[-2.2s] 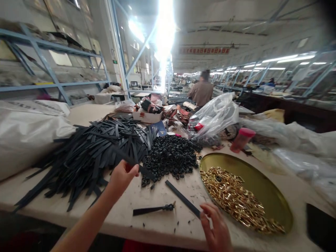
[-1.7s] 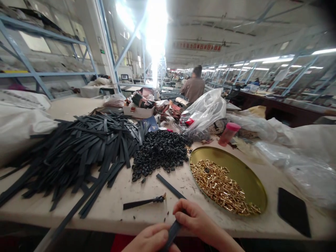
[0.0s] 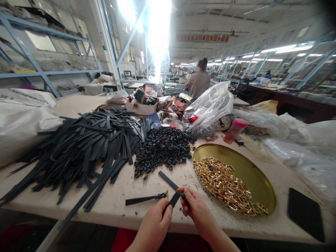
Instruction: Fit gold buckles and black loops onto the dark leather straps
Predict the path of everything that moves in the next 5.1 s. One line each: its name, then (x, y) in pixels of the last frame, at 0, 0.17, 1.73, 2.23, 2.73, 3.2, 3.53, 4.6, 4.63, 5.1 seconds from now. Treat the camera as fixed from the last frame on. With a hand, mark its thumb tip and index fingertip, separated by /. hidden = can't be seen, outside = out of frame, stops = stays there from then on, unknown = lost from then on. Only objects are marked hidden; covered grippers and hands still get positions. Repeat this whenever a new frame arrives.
dark leather strap: (172, 203) (172, 202) hidden (178, 191) (173, 202) (168, 201) (167, 202) (174, 226) (174, 226) (172, 204)
gold buckle: hidden hidden hidden (203, 165) (177, 204) (175, 202) (174, 209) (180, 215) (180, 215) (176, 189)
right hand: (184, 189)/(179, 192) (183, 193)/(178, 192) (205, 171)/(203, 171) (203, 167)/(203, 170) (177, 202)/(180, 205) (174, 206)/(173, 214) (173, 215)/(173, 209) (181, 213)/(178, 210) (181, 213)/(177, 210) (181, 200)/(179, 194)

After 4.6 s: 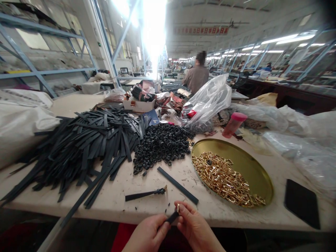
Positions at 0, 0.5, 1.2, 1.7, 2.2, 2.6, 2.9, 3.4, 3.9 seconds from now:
dark leather strap: (172, 218) (171, 198) (158, 199) (158, 198) (164, 200) (168, 212) (167, 220) stops
gold buckle: (178, 208) (175, 184) (167, 183) (171, 181) (174, 213) (175, 201) (169, 210) (164, 216) (161, 220)
left hand: (171, 222)/(173, 234) (170, 204)/(171, 213) (157, 204)/(159, 213) (157, 202)/(160, 210) (165, 207)/(165, 215) (167, 218)/(168, 228) (174, 222)/(173, 217) (171, 222)/(166, 230) (167, 224)/(163, 232)
right hand: (179, 206)/(176, 204) (179, 194)/(178, 188) (171, 182)/(170, 183) (175, 185)/(172, 187) (170, 220)/(169, 211) (178, 197)/(175, 192) (170, 209)/(168, 206) (169, 214)/(168, 218) (163, 230)/(163, 222)

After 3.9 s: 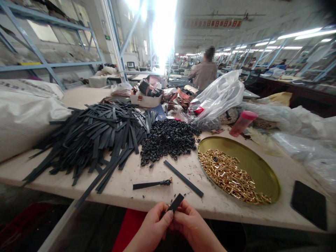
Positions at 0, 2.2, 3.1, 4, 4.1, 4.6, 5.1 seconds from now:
dark leather strap: (175, 205) (170, 181) (171, 197) (171, 209) (174, 210) (177, 216) (177, 222)
gold buckle: (169, 207) (164, 185) (172, 192) (181, 203) (183, 201) (190, 217) (191, 215)
small black loop: hidden (178, 159) (176, 191) (177, 207) (178, 207) hidden hidden
left hand: (175, 210)/(170, 219) (172, 182)/(169, 189) (176, 196)/(179, 192) (175, 208)/(173, 207) (178, 209)/(177, 210) (180, 224)/(179, 214) (177, 221)/(178, 221)
right hand: (171, 216)/(171, 209) (179, 160)/(178, 162) (178, 184)/(175, 186) (180, 206)/(180, 209) (181, 200)/(181, 208) (180, 215)/(180, 220) (181, 211)/(179, 218)

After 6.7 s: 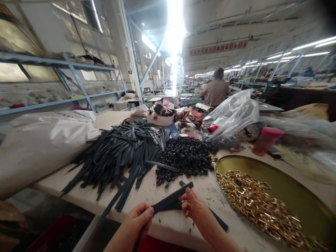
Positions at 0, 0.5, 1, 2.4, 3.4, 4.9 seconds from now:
dark leather strap: (165, 202) (176, 225) (175, 214) (182, 198) (192, 211) (191, 206)
small black loop: hidden hidden hidden (196, 171) (197, 206) hidden
left hand: (153, 206)/(148, 217) (178, 219)/(175, 222) (178, 213)/(177, 219) (183, 203)/(186, 208) (193, 216)/(196, 225) (198, 209)/(196, 212)

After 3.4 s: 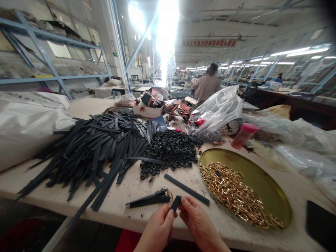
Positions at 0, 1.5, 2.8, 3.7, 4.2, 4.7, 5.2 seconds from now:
dark leather strap: (174, 206) (173, 201) (165, 203) (168, 206) (167, 209) (168, 219) (176, 211)
gold buckle: hidden (199, 178) (171, 205) (173, 212) (173, 217) (174, 209) (171, 213)
left hand: (174, 211)/(177, 219) (180, 205)/(178, 207) (171, 206)/(170, 210) (172, 212)/(171, 216) (175, 215)/(173, 218) (171, 220)/(174, 228) (173, 217)/(173, 225)
right hand: (182, 199)/(180, 200) (203, 179)/(201, 182) (173, 206)/(173, 214) (177, 215)/(175, 222) (176, 214)/(174, 219) (174, 209)/(176, 209) (174, 212)/(174, 212)

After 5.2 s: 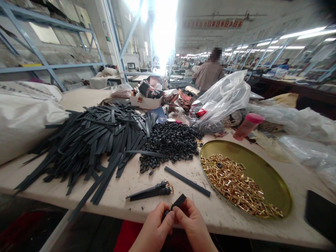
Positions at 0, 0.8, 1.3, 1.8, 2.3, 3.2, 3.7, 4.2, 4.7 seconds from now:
dark leather strap: (177, 204) (179, 223) (175, 201) (169, 190) (173, 196) (176, 212) (173, 221) (178, 231) (178, 248)
gold buckle: (172, 207) (173, 221) hidden hidden hidden (172, 208) (180, 210) (191, 223) hidden
small black loop: hidden hidden hidden (181, 163) (178, 190) (178, 211) (176, 218) (182, 228) hidden
left hand: (174, 211)/(174, 218) (178, 227)/(174, 235) (175, 203)/(174, 203) (172, 190)/(170, 197) (175, 196)/(176, 203) (172, 211)/(171, 202) (175, 219)/(173, 221) (182, 239)/(178, 230) outside/(182, 237)
right hand: (175, 206)/(175, 205) (179, 223)/(179, 227) (181, 173)/(180, 181) (183, 164)/(182, 167) (182, 190)/(183, 192) (184, 202)/(179, 208) (179, 212)/(178, 221) (180, 226)/(181, 225) (184, 245)/(183, 248)

